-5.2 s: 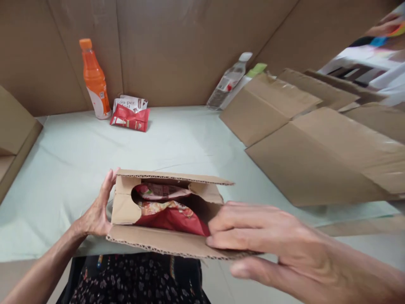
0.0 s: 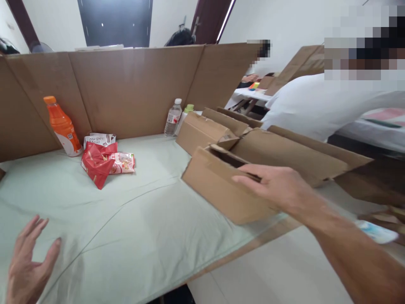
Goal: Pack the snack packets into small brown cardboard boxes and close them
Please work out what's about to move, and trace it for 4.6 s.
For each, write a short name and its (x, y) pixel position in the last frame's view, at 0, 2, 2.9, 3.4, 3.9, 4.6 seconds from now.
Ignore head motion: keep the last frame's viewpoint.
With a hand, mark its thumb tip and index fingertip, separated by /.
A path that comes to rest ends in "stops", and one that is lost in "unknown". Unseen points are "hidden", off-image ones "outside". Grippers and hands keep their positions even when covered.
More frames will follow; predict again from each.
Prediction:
brown cardboard box: (227, 184) (124, 234) (125, 254) (126, 251) (125, 240) outside
white packet with maroon patches: hidden (172, 144) (103, 161) stops
red snack bag with food picture: hidden (129, 246) (120, 257) (121, 251) (154, 119) (137, 153)
left hand: (60, 237)/(49, 216) (94, 280)/(69, 230) (98, 287)/(78, 227) (98, 289)/(79, 224) (104, 290)/(80, 226) (9, 216)/outside
right hand: (234, 174)/(236, 177) (174, 153)/(183, 160) (138, 267)/(133, 261) (132, 237)/(132, 249) (148, 114)/(147, 117) (153, 201)/(150, 199)

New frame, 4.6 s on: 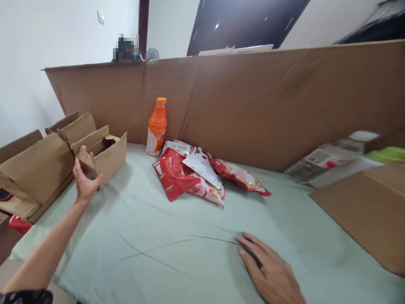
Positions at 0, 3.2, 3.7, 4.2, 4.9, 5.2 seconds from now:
brown cardboard box: (104, 158) (112, 144) (112, 144) (112, 144) (114, 140) (109, 136)
brown cardboard box: (364, 211) outside (140, 253) (132, 223) (125, 193) (125, 193)
left hand: (102, 174)/(76, 158) outside/(161, 234) (108, 270)/(90, 210) unknown

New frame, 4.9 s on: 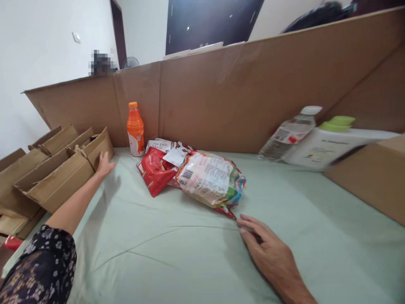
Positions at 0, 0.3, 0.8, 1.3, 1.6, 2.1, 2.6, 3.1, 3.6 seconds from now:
brown cardboard box: hidden hidden hidden hidden hidden outside outside outside (195, 299)
purple tissue pack: hidden hidden hidden hidden hidden outside outside outside (266, 171)
left hand: (117, 156)/(112, 150) (115, 178)/(111, 168) (124, 206)/(121, 194) (139, 239)/(144, 223) (143, 246)/(147, 230) outside/(139, 233) outside/(134, 233) outside/(134, 230) (137, 303)/(129, 226)
right hand: (242, 228)/(235, 224) (242, 228)/(235, 225) (237, 221)/(227, 219) unknown

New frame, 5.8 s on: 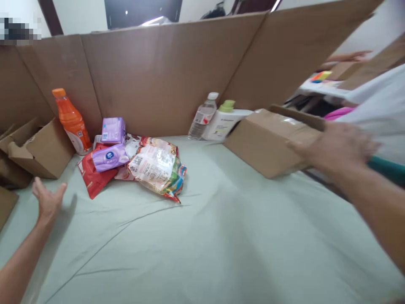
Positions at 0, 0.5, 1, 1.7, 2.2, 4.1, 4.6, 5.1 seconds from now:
brown cardboard box: (275, 142) hidden hidden outside outside outside outside hidden
silvery white pouch: hidden hidden outside outside outside (91, 237) stops
white pouch with orange-edged packet: hidden hidden hidden hidden hidden (170, 110) (147, 158) (147, 158)

